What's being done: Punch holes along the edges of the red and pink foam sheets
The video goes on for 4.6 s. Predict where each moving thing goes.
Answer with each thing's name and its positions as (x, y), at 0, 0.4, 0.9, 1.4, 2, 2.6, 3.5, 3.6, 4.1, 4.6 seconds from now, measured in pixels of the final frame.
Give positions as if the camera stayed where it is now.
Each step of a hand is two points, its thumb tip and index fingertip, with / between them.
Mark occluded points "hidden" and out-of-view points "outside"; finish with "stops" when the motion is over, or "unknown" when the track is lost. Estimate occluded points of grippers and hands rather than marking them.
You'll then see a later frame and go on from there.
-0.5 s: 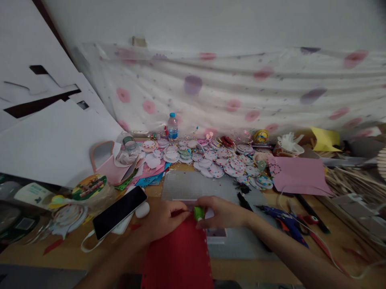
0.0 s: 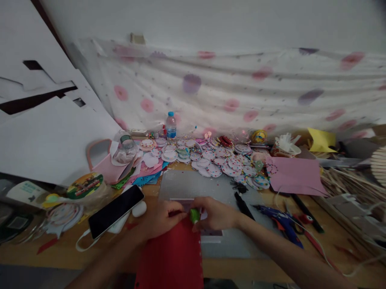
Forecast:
red foam sheet: (170, 253) (171, 252) (170, 255) (172, 253) (171, 254) (177, 253) (170, 203) (170, 201) (190, 253) (202, 243)
green hole punch: (195, 215) (194, 216) (195, 214) (201, 208) (204, 211) (206, 211) (209, 189) (215, 195) (230, 198) (230, 198)
long black craft knife: (250, 217) (250, 217) (250, 217) (250, 217) (250, 217) (250, 217) (250, 217) (250, 217) (252, 212) (254, 207)
left hand: (186, 214)/(186, 221) (188, 220)/(185, 217) (200, 231)/(200, 210) (189, 215)/(187, 218) (194, 215)/(189, 223) (191, 211)/(192, 211) (159, 185)/(159, 186) (155, 189)/(155, 189) (201, 216)/(207, 219) (205, 239)/(209, 214)
right hand: (194, 232)/(192, 218) (193, 229)/(192, 222) (200, 222)/(194, 221) (199, 216)/(201, 215) (205, 223)/(203, 213) (205, 224)/(203, 213) (202, 189)/(201, 184) (212, 199)/(211, 190) (242, 210)/(235, 197) (252, 212)/(249, 203)

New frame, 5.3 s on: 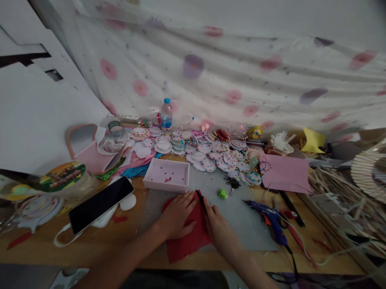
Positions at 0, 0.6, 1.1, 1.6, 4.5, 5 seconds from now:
red foam sheet: (187, 230) (187, 229) (188, 226) (193, 227) (116, 257) (190, 251)
green hole punch: (222, 193) (222, 193) (222, 193) (222, 193) hidden (217, 187)
long black craft knife: (206, 212) (208, 216) (223, 238) (259, 269) hidden (249, 229)
left hand: (194, 224)/(199, 202) (194, 223)/(200, 201) (195, 221)/(201, 200) (195, 218)/(202, 200) (103, 227)/(109, 219) (180, 224)/(180, 229)
right hand: (211, 217)/(203, 198) (218, 231)/(205, 207) (236, 270)/(219, 231) outside/(251, 254) (217, 203)/(207, 196) (219, 192)/(213, 186)

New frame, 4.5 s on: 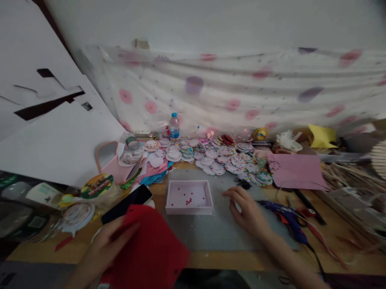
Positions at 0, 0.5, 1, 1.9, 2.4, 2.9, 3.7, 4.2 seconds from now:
red foam sheet: (148, 249) (210, 245) (192, 246) (194, 251) (191, 252) (189, 249) (187, 252) (187, 252)
green hole punch: hidden (229, 188) (205, 204) (203, 208) (201, 208) (199, 209) (197, 212) (197, 212)
left hand: (136, 223)/(138, 217) (198, 221)/(198, 227) (190, 222)/(190, 223) (190, 214)/(188, 228) (189, 215)/(186, 228) (190, 216)/(187, 230) (186, 216)/(181, 230) (188, 220)/(183, 229)
right hand: (230, 201)/(220, 195) (231, 192)/(225, 187) (207, 195)/(201, 201) (205, 199)/(200, 203) (201, 208)/(198, 207) (200, 216)/(196, 209) (195, 223)/(196, 216) (192, 219)/(195, 216)

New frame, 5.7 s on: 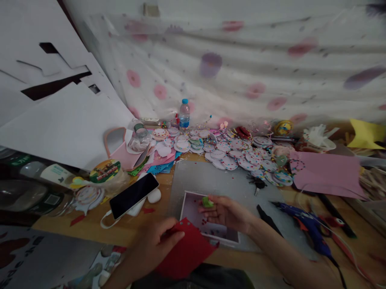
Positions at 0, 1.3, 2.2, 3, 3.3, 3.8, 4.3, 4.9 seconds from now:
red foam sheet: (184, 249) (207, 249) (216, 251) (201, 252) (199, 244) (200, 254) (175, 259) (174, 257)
green hole punch: (207, 202) (212, 202) hidden (217, 205) (215, 203) (212, 204) (214, 201) (210, 214)
left hand: (182, 231)/(176, 239) (202, 223)/(206, 204) (208, 221)/(208, 208) (202, 226)/(215, 205) (197, 226)/(210, 205) (198, 227)/(204, 199) (189, 218)/(198, 223) (209, 212)/(198, 224)
right hand: (209, 197)/(202, 205) (211, 196)/(212, 209) unknown

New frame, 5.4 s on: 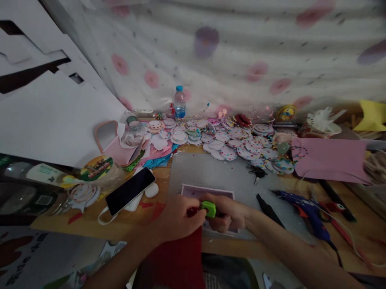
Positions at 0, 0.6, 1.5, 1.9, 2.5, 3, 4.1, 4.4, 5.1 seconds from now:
red foam sheet: (172, 255) (173, 257) (170, 255) (182, 253) (199, 240) (203, 244) (208, 248) (208, 253) (207, 245)
green hole punch: (209, 209) (209, 208) (207, 201) (215, 196) (214, 206) (211, 207) (207, 206) (208, 207) (208, 210)
left hand: (203, 211)/(191, 221) (204, 210)/(192, 222) (182, 206)/(192, 204) (191, 208)/(190, 213) (193, 206)/(193, 218) (196, 212)/(201, 218) (196, 210)/(196, 225) (197, 210)/(199, 222) (195, 210)/(199, 220)
right hand: (201, 198)/(214, 215) (199, 198)/(213, 213) (203, 206)/(210, 206) (211, 210)/(216, 194) (210, 222)/(216, 204) (210, 220)/(213, 205) (207, 220)/(206, 201) (204, 223)/(207, 205) (209, 219)/(206, 209)

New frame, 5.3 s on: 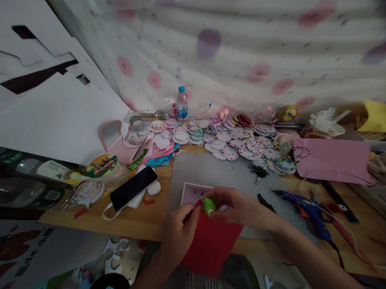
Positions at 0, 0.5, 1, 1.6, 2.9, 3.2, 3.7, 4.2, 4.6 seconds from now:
red foam sheet: (209, 239) (209, 243) (210, 241) (206, 240) (188, 242) (191, 242) (203, 239) (202, 233) (203, 238)
left hand: (199, 208)/(202, 216) (199, 209)/(202, 216) (199, 207)/(203, 214) (198, 207)/(202, 210) (191, 211)/(191, 214) (194, 210)/(197, 215) (198, 203)/(199, 211) (199, 202)/(199, 209) (201, 203)/(203, 206)
right hand: (209, 215)/(204, 206) (212, 215)/(207, 208) (210, 223)/(205, 210) (207, 222)/(203, 209) (212, 212)/(208, 202) (212, 220)/(205, 208) (210, 224)/(203, 210) (209, 223)/(207, 212) (208, 220)/(206, 212)

